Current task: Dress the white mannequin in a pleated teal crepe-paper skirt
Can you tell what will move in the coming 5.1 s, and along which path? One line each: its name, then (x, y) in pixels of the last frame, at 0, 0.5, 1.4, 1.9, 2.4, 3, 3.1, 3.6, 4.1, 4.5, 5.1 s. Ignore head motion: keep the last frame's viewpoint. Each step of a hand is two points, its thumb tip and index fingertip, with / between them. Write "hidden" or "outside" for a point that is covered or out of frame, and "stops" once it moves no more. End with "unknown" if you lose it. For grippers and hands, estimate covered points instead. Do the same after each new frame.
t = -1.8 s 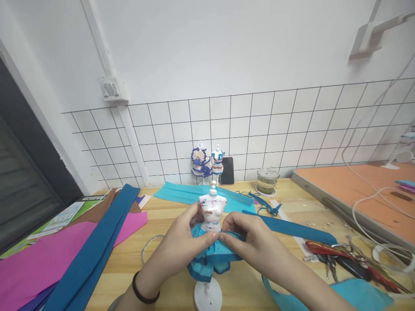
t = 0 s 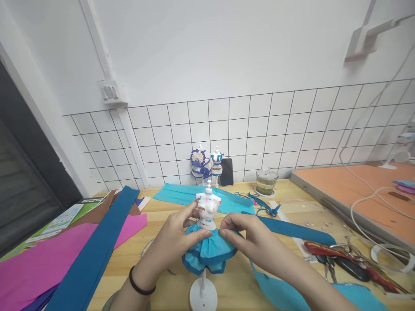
white miniature mannequin: (207, 222) (210, 223) (210, 224) (210, 225) (210, 224) (209, 225) (209, 225) (203, 219) (200, 215) (195, 214) (203, 227)
teal crepe-paper skirt strip: (213, 245) (214, 247) (217, 248) (214, 251) (214, 250) (214, 249) (214, 249) (210, 241) (207, 238) (203, 237) (211, 253)
left hand: (210, 229)/(208, 203) (212, 231)/(209, 199) (216, 238)/(208, 201) (213, 237)/(210, 202) (213, 236)/(209, 201) (212, 238)/(214, 204) (212, 239)/(214, 205) (214, 226)/(198, 192) (209, 220)/(203, 198) (206, 218)/(203, 203) (209, 239)/(210, 213)
right hand: (221, 230)/(223, 239) (217, 233)/(222, 235) (226, 234)/(228, 243) (220, 244)/(217, 251) (219, 243)/(218, 251) (217, 237)/(217, 241) (218, 237)/(218, 240) (221, 235)/(218, 226) (227, 256)/(215, 260) (223, 252)/(208, 257) (222, 236)/(214, 242)

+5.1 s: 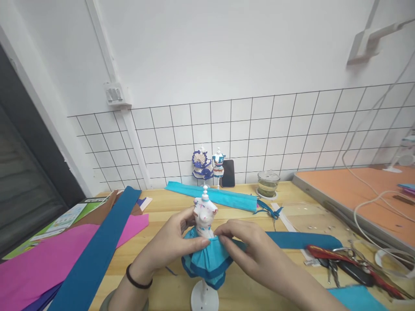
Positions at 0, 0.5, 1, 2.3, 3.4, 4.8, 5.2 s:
white miniature mannequin: (204, 228) (205, 229) (205, 231) (205, 233) (207, 235) (193, 235) (195, 235)
teal crepe-paper skirt strip: (213, 253) (214, 255) (214, 258) (213, 261) (212, 262) (199, 265) (202, 263)
left hand: (211, 240)/(212, 214) (207, 242)/(212, 210) (215, 248)/(213, 219) (210, 250)/(214, 219) (210, 256)/(217, 220) (195, 254)/(202, 208) (197, 254)/(205, 218)
right hand: (223, 237)/(216, 243) (220, 241)/(218, 241) (218, 245)/(218, 249) (218, 251)/(217, 257) (215, 250)/(217, 254) (212, 288)/(201, 272) (208, 277)/(205, 263)

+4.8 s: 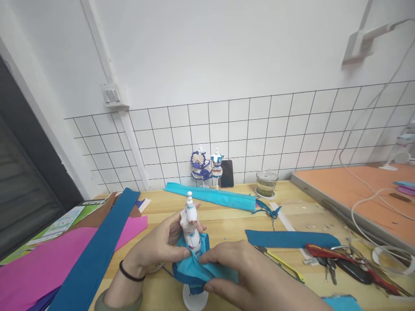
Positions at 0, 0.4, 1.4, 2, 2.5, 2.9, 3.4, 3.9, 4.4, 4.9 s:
white miniature mannequin: (192, 236) (194, 236) (201, 240) (204, 239) (202, 233) stops
teal crepe-paper skirt strip: (198, 266) (200, 265) (204, 271) (209, 270) (207, 261) (206, 261) (206, 256) (205, 258) stops
left hand: (193, 256)/(200, 209) (195, 255)/(203, 219) (205, 265)/(210, 230) (210, 265)/(215, 228) (212, 252)/(210, 223) (211, 253)/(211, 211) (209, 251)/(212, 219) (202, 250)/(204, 205) stops
right hand: (211, 289)/(200, 274) (207, 279)/(204, 265) (209, 258)/(208, 267) (212, 256)/(214, 261) (215, 250)/(212, 248) (213, 250)/(210, 245) (217, 246)/(214, 252) (214, 248)/(215, 258) (211, 257)/(208, 265) (208, 250)/(206, 260)

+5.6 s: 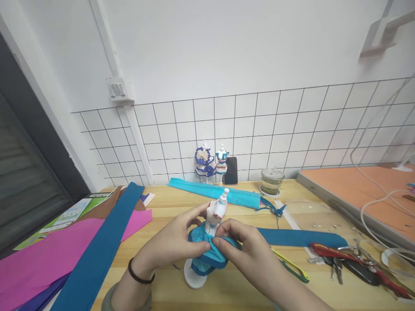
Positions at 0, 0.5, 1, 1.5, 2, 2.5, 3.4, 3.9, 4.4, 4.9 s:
white miniature mannequin: (211, 226) (212, 225) (201, 227) (199, 227) (206, 228) (207, 228) (207, 223) stops
teal crepe-paper skirt strip: (212, 251) (215, 251) (204, 251) (200, 252) (207, 252) (208, 253) (207, 248) stops
left hand: (207, 246)/(216, 204) (217, 242)/(219, 202) (201, 244)/(208, 206) (198, 243)/(205, 216) (210, 246)/(215, 214) (212, 247)/(217, 214) (211, 239)/(215, 207) (207, 245)/(217, 210) (210, 246)/(218, 209) (214, 239)/(218, 215)
right hand: (215, 239)/(217, 244) (216, 237)/(218, 242) (215, 253)/(213, 255) (215, 256)/(208, 264) (213, 242)/(212, 250) (212, 242)/(216, 247) (214, 240)/(217, 252) (212, 241)/(210, 246) (211, 236)/(214, 244) (212, 240)/(212, 248)

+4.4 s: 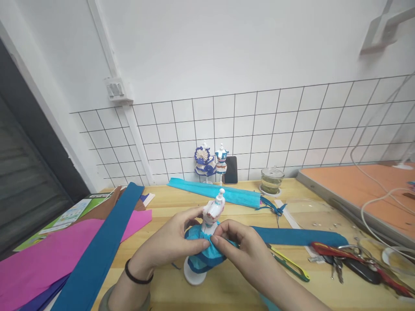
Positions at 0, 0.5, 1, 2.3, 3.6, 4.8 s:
white miniature mannequin: (209, 225) (206, 225) (205, 223) (207, 225) (201, 214) (197, 211)
teal crepe-paper skirt strip: (210, 249) (207, 249) (206, 246) (206, 247) (205, 238) (209, 232)
left hand: (209, 246)/(218, 209) (213, 239)/(218, 214) (208, 235)/(216, 211) (205, 237)/(219, 208) (205, 221)/(210, 202) (206, 220)/(206, 206)
right hand: (211, 236)/(214, 244) (212, 240)/(212, 248) (214, 241)/(211, 251) (211, 240)/(213, 247) (215, 240)/(209, 241) (227, 219)/(226, 225)

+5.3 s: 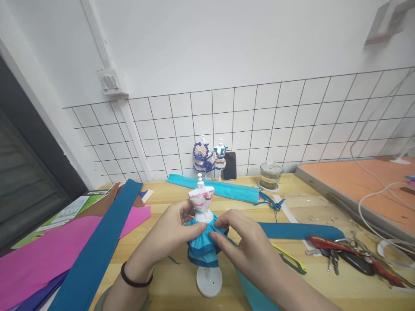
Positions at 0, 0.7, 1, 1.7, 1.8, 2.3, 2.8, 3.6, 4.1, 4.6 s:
white miniature mannequin: (203, 213) (205, 218) (205, 217) (206, 218) (205, 218) (203, 216) (205, 219) stops
teal crepe-paper skirt strip: (206, 239) (208, 243) (208, 242) (208, 244) (208, 244) (208, 240) (209, 245) (207, 251) stops
left hand: (209, 223)/(213, 199) (207, 232)/(214, 203) (207, 229)/(213, 203) (205, 232)/(211, 204) (205, 231)/(211, 204) (205, 228)/(209, 200) (204, 232)/(210, 203) (202, 238)/(210, 204) (204, 236)/(210, 204) (207, 236)/(213, 211)
right hand: (216, 232)/(217, 232) (216, 230)/(219, 238) (217, 230)/(219, 239) (217, 234)/(216, 245) (218, 235)/(215, 245) (222, 231)/(215, 237) (217, 240)/(217, 246) (214, 244)/(212, 251) (212, 246)/(206, 254) (211, 238)/(216, 244)

